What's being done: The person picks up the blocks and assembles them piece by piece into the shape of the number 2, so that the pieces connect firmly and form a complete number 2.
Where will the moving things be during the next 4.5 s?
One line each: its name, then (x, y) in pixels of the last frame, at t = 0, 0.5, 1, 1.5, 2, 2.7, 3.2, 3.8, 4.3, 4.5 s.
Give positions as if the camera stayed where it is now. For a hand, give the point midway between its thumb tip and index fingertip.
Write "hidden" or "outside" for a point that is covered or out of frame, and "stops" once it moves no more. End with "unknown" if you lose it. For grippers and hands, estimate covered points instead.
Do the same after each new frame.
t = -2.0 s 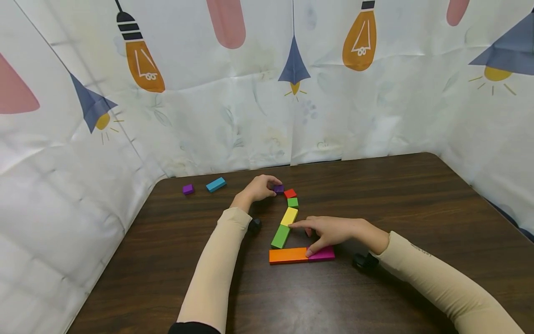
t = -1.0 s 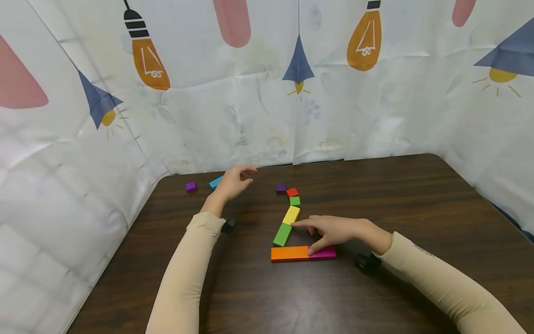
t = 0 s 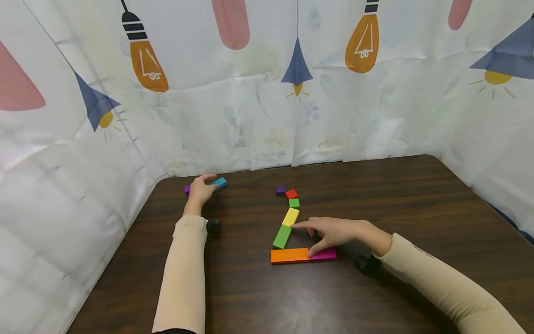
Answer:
light blue rectangular block: (218, 185) (218, 185) (218, 185) (224, 180) (235, 181) (247, 183) (253, 186) (260, 189) (263, 190) (264, 191)
left hand: (206, 180) (203, 186) (204, 186) (210, 183) (220, 183) (233, 184) (239, 187) (245, 190) (249, 192) (250, 192)

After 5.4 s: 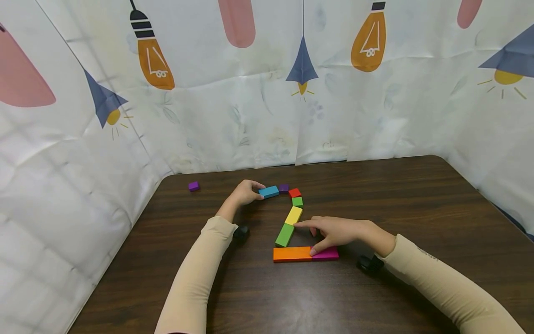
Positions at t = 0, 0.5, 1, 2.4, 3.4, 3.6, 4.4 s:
left hand: (256, 193) (256, 194) (256, 195) (254, 188) (198, 164) (185, 169) (179, 186)

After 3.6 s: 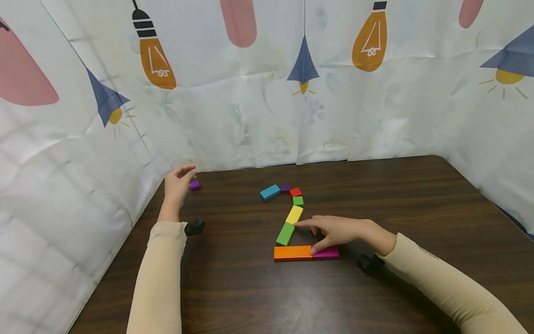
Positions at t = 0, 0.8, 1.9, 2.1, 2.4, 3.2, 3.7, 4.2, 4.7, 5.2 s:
small bright purple block: (194, 186) (194, 186) (199, 186) (199, 186) (199, 186) (205, 174) (215, 174) (229, 178) (241, 185) (250, 192)
left hand: (186, 168) (180, 185) (186, 187) (186, 187) (187, 188) (195, 175) (204, 175) (219, 180) (232, 186) (241, 194)

